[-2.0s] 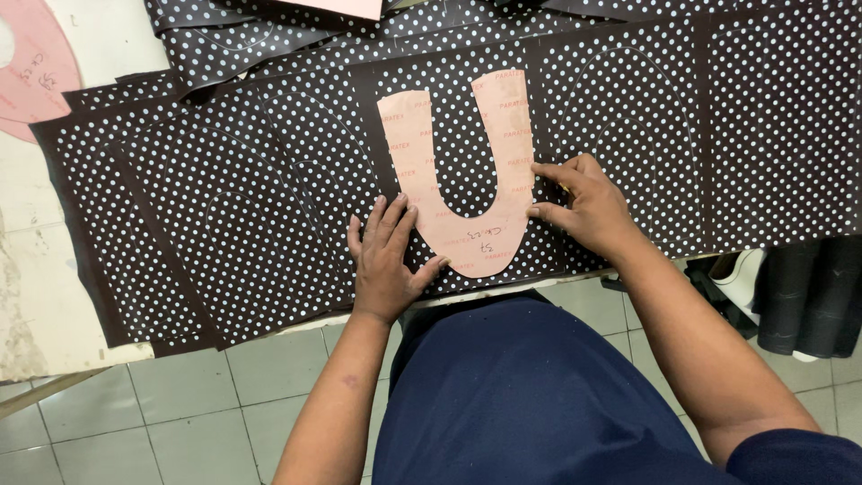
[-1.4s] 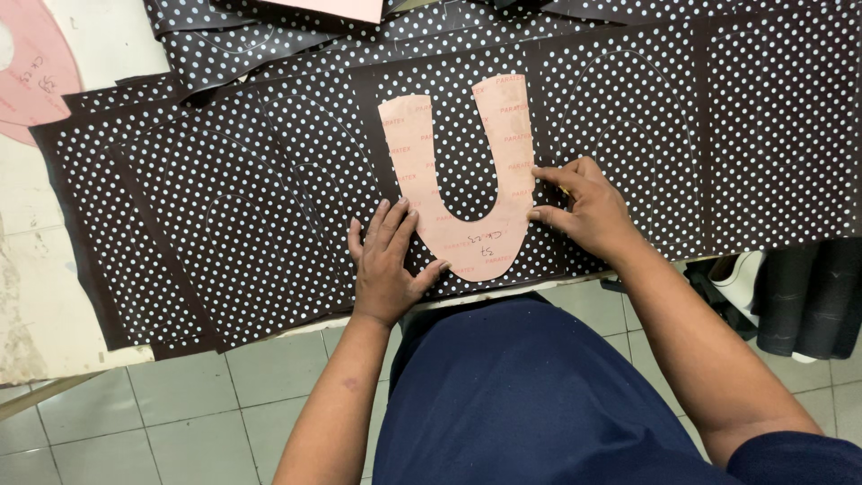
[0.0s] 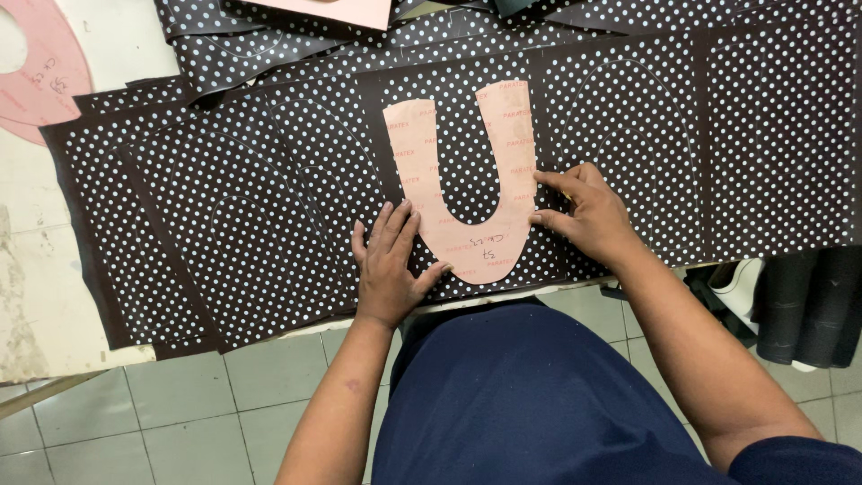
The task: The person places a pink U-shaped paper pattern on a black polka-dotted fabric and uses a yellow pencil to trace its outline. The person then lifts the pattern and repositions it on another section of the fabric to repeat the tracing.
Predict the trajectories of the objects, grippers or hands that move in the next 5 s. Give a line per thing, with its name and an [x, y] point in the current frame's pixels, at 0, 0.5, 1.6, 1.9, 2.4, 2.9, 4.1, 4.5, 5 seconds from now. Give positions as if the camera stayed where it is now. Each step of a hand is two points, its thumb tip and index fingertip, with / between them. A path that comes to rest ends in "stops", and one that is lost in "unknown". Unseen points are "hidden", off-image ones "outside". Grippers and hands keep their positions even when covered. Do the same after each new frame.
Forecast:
thin yellow pencil: [571, 205] [570, 204] [570, 204] [564, 206] [435, 205] [413, 226] [408, 92] [438, 90] [453, 210]
left hand: [448, 266]/[415, 217] [449, 268]/[416, 218] [451, 270]/[437, 227] [438, 260]/[432, 219] [460, 258]/[434, 217] [465, 252]/[461, 251] [440, 207]/[425, 148] [450, 268]/[420, 154] [455, 261]/[421, 156]
right hand: [532, 220]/[538, 177] [533, 220]/[537, 178] [535, 222]/[540, 179] [531, 217]/[538, 179] [433, 205]/[437, 200] [410, 236]/[419, 231] [397, 87]/[404, 83] [434, 87]/[441, 86] [453, 209]/[458, 211]

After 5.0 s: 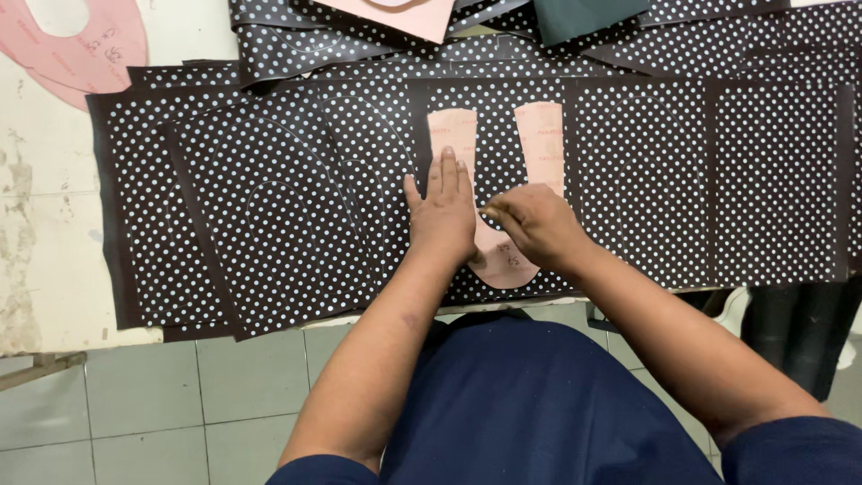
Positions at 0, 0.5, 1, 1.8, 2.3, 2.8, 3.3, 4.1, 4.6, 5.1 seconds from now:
thin yellow pencil: [488, 213] [538, 202] [528, 111] [574, 93] [580, 132] [577, 226] [547, 289] [453, 214] [584, 187] [574, 215]
left hand: [479, 265]/[457, 162] [470, 217]/[457, 167] [488, 206]/[522, 154] [486, 206]/[523, 153] [484, 200]/[521, 157] [492, 202]/[524, 157] [489, 201]/[521, 152] [437, 189]/[447, 156] [436, 185]/[448, 155] [441, 209]/[424, 191]
right hand: [488, 211]/[492, 214] [536, 206]/[543, 204] [526, 112]/[532, 114] [570, 89]/[574, 91] [579, 129]/[583, 132] [574, 230]/[582, 230] [548, 298]/[547, 291] [454, 217]/[460, 216] [574, 185]/[567, 182] [560, 213]/[552, 206]

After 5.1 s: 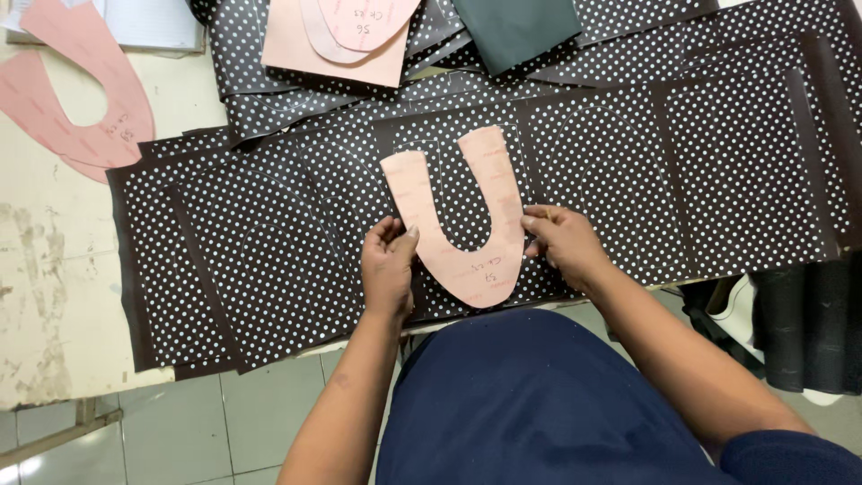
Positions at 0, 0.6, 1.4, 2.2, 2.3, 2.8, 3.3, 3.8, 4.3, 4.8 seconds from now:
pink U-shaped paper pattern: [473, 267] [394, 258] [398, 259] [415, 270] [444, 292] [262, 254] [238, 273] [291, 259] [304, 247] [312, 248]
thin yellow pencil: [541, 221] [560, 257] [529, 315] [547, 307] [537, 290] [545, 284] [553, 277] [560, 271] [519, 189] [494, 146]
black polka-dotted fabric piece: [276, 249] [276, 249] [276, 249] [276, 249] [276, 249] [276, 249] [276, 257] [468, 231] [468, 214] [468, 214]
left hand: [412, 228]/[397, 214] [341, 245]/[339, 233] [340, 245]/[338, 239] [361, 259]/[360, 256] [388, 271]/[391, 266] [199, 290]/[197, 274] [181, 305]/[186, 284] [227, 276]/[235, 252] [241, 264]/[248, 244] [245, 263]/[252, 253]
right hand: [527, 220]/[522, 215] [559, 239]/[538, 259] [505, 309]/[508, 306] [544, 290]/[524, 298] [536, 272]/[518, 270] [410, 287]/[408, 281] [329, 282]/[346, 277] [535, 272]/[548, 264] [527, 170]/[506, 189] [469, 147]/[474, 146]

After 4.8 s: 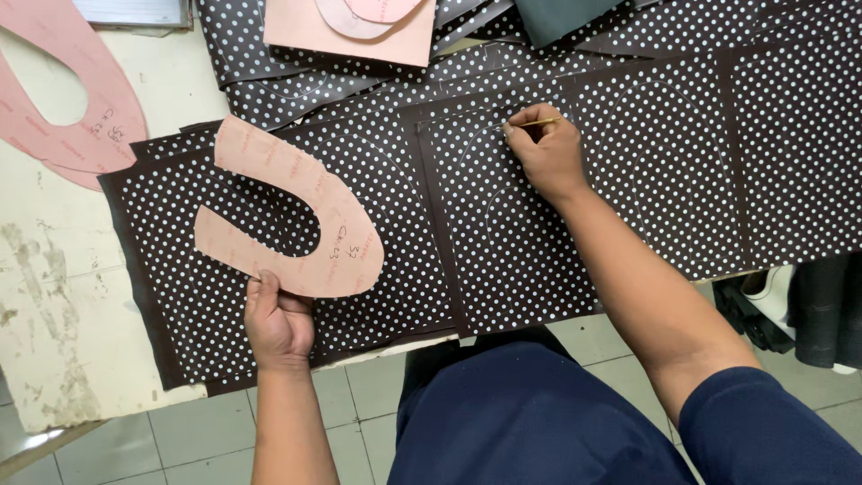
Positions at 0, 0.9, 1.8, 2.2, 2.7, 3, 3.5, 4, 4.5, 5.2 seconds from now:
pink U-shaped paper pattern: [334, 245] [333, 243] [188, 261] [178, 270] [180, 268] [186, 268] [183, 263] stops
thin yellow pencil: [536, 123] [547, 126] [396, 154] [368, 132] [371, 133] [354, 133] [218, 159] [222, 154] [213, 159] [209, 158]
left hand: [263, 268]/[270, 255] [266, 267]/[266, 250] [111, 313]/[120, 309] [103, 326]/[117, 325] [109, 327]/[120, 325] [119, 324]/[123, 322] stops
right hand: [506, 126]/[512, 123] [528, 121]/[524, 126] [372, 158]/[378, 150] [345, 137]/[353, 136] [352, 138]/[360, 137] [326, 137]/[336, 135] [198, 170]/[203, 166] [205, 162]/[211, 160] [195, 168]/[202, 165] [194, 167]/[199, 165]

